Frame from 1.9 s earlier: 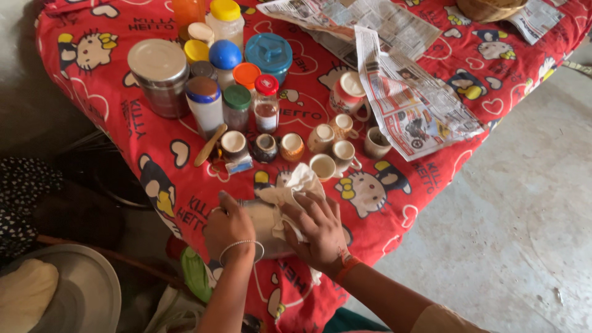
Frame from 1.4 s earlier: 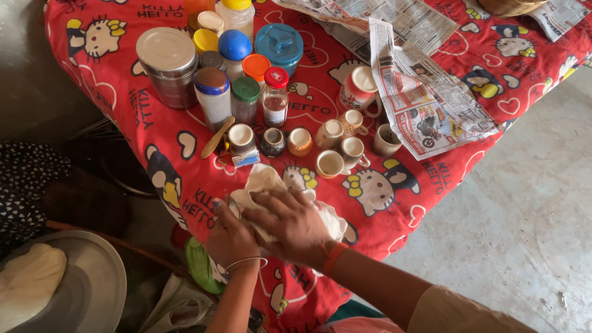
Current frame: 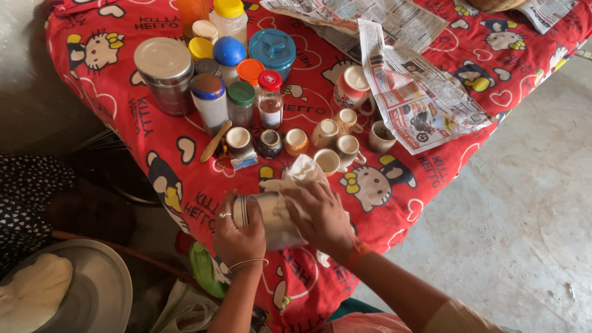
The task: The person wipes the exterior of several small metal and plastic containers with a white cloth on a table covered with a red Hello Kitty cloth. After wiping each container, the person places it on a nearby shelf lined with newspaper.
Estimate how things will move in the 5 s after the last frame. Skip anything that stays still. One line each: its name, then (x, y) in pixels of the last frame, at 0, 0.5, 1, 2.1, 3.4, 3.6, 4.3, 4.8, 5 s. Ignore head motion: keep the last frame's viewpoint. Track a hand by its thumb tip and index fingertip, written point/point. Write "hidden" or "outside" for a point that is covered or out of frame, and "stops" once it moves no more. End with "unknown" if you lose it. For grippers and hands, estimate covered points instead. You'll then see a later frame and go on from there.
large steel canister: (273, 220) (272, 222) (271, 225) (281, 224) (287, 217) (284, 218) (278, 217) (235, 202) (270, 196)
white wiping cloth: (301, 183) (299, 202) (299, 188) (303, 208) (325, 256) (328, 243) (318, 228) (312, 236) (342, 234)
left hand: (251, 197)/(234, 189) (247, 210)/(232, 195) (234, 189)/(237, 201) (246, 193)/(244, 196) (244, 188)/(244, 201) (245, 190)/(243, 195) (249, 190)/(233, 208) (282, 179)/(261, 174) (312, 195)/(297, 156)
right hand: (290, 207)/(287, 190) (291, 189)/(289, 179) (291, 218)/(287, 196) (284, 186)/(277, 182) (326, 204)/(315, 215) (320, 201)/(312, 193) (296, 184)/(303, 170) (295, 184)/(296, 174) (314, 185)/(315, 171)

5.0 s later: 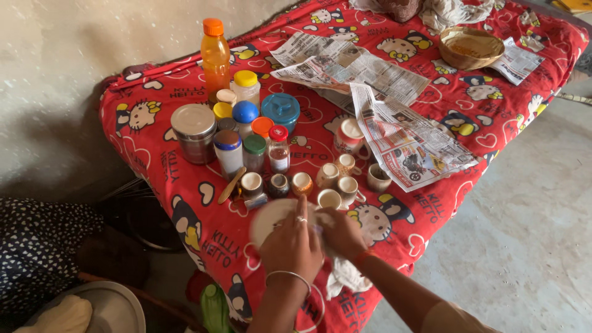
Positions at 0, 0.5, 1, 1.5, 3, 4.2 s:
large steel canister: (278, 231) (308, 255) (306, 254) (304, 240) (296, 247) (254, 251)
white wiping cloth: (346, 270) (314, 219) (314, 210) (338, 203) (338, 241) (280, 234)
left hand: (314, 230)/(300, 197) (327, 254)/(287, 200) (326, 251)/(259, 190) (325, 250)/(285, 205) (316, 256)/(279, 209) (247, 223)/(228, 215)
right hand: (318, 224)/(319, 211) (321, 238)/(313, 217) (291, 236)/(281, 220) (341, 232)/(325, 224) (304, 208)/(300, 198) (281, 263)/(269, 242)

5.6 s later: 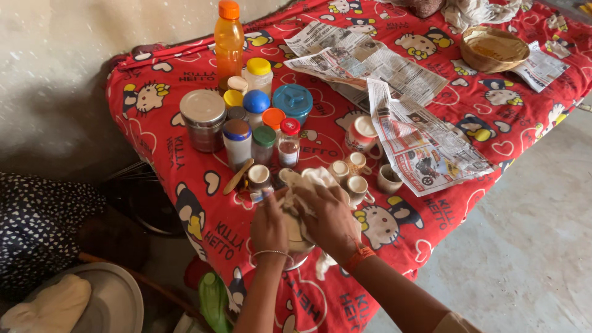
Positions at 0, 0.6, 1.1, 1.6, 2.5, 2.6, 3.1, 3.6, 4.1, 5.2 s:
large steel canister: (292, 237) (286, 243) (293, 233) (298, 239) (324, 213) (334, 205) (274, 194) outside hidden outside
white wiping cloth: (310, 194) (293, 212) (350, 229) (375, 269) (375, 269) (375, 269) (375, 269) (375, 269) hidden hidden
left hand: (265, 191)/(280, 203) (236, 200)/(261, 189) (243, 200)/(261, 197) (269, 206)/(264, 213) (328, 197)/(274, 137) (335, 194)/(279, 126) (300, 203)/(219, 115) (67, 286)/outside outside outside
right hand: (299, 208)/(296, 188) (309, 250)/(284, 241) (332, 230)/(324, 220) (310, 205)/(310, 219) (322, 224)/(331, 117) (324, 225)/(335, 114) (284, 230)/(292, 116) (69, 318)/(6, 174) outside outside

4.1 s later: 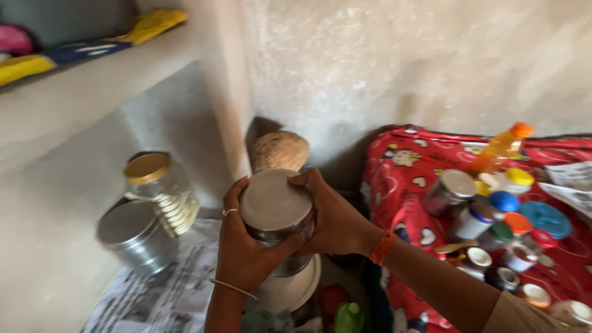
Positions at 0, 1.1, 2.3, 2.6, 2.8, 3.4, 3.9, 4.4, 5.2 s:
large steel canister: (278, 217) (115, 297) (88, 289) (85, 288) (83, 290) (70, 291) (70, 293) (87, 287) hidden
left hand: (302, 238)/(244, 179) (136, 297)/(65, 321) (177, 328)/outside (185, 321)/(122, 331) (184, 319)/(123, 331) (178, 320)/(124, 324) (180, 325)/(128, 325) (180, 317)/(119, 326) (320, 230)/(291, 195)
right hand: (293, 254)/(295, 181) (181, 326)/(127, 298) (159, 314)/(103, 301) (157, 306)/(97, 302) (156, 303)/(96, 303) (133, 314)/(80, 294) (166, 304)/(92, 291) (227, 272)/(158, 256) (349, 254)/(332, 205)

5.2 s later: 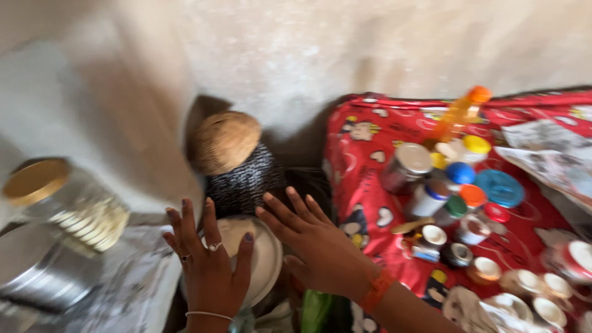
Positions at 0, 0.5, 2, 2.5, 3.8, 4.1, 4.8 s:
white wiping cloth: (474, 313) (474, 313) hidden hidden outside (544, 323) (504, 303)
small steel canister: (407, 166) (407, 166) (408, 170) (384, 183) (464, 302) (457, 297) (452, 306)
left hand: (249, 236)/(208, 201) (391, 232)/(376, 186) (399, 192)/(419, 153) (387, 201)/(385, 156) outside/(477, 272) (455, 330)/(465, 261) outside/(458, 260)
right hand: (285, 260)/(259, 207) (410, 254)/(409, 199) (468, 203)/(472, 179) (470, 211)/(474, 185) outside outside/(522, 320) outside/(474, 309)

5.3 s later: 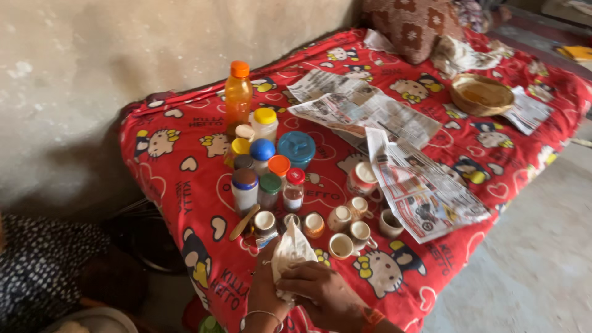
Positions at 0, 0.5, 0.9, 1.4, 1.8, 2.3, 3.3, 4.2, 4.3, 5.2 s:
white wiping cloth: (292, 254) (294, 253) (285, 251) (293, 225) (305, 242) (275, 243) (297, 257) (260, 243) (262, 240) (268, 246)
small steel canister: (285, 282) (286, 272) (289, 273) (292, 257) (292, 259) (278, 270) (281, 265) (272, 274) stops
left hand: (305, 276)/(284, 238) (312, 278)/(269, 239) (316, 275)/(259, 235) (315, 267)/(246, 236) (319, 274)/(254, 236) (310, 281)/(255, 247) (310, 281)/(267, 243) (302, 283)/(272, 249) (304, 286)/(263, 247) (298, 279)/(263, 244)
right hand: (299, 300)/(283, 287) (319, 273)/(304, 272) (318, 279)/(298, 278) (311, 241)/(292, 238) (326, 273)/(300, 267) (293, 268)/(272, 262) (317, 281)/(299, 273) (271, 276)/(256, 263) (276, 259)/(257, 251) (279, 268)/(261, 258)

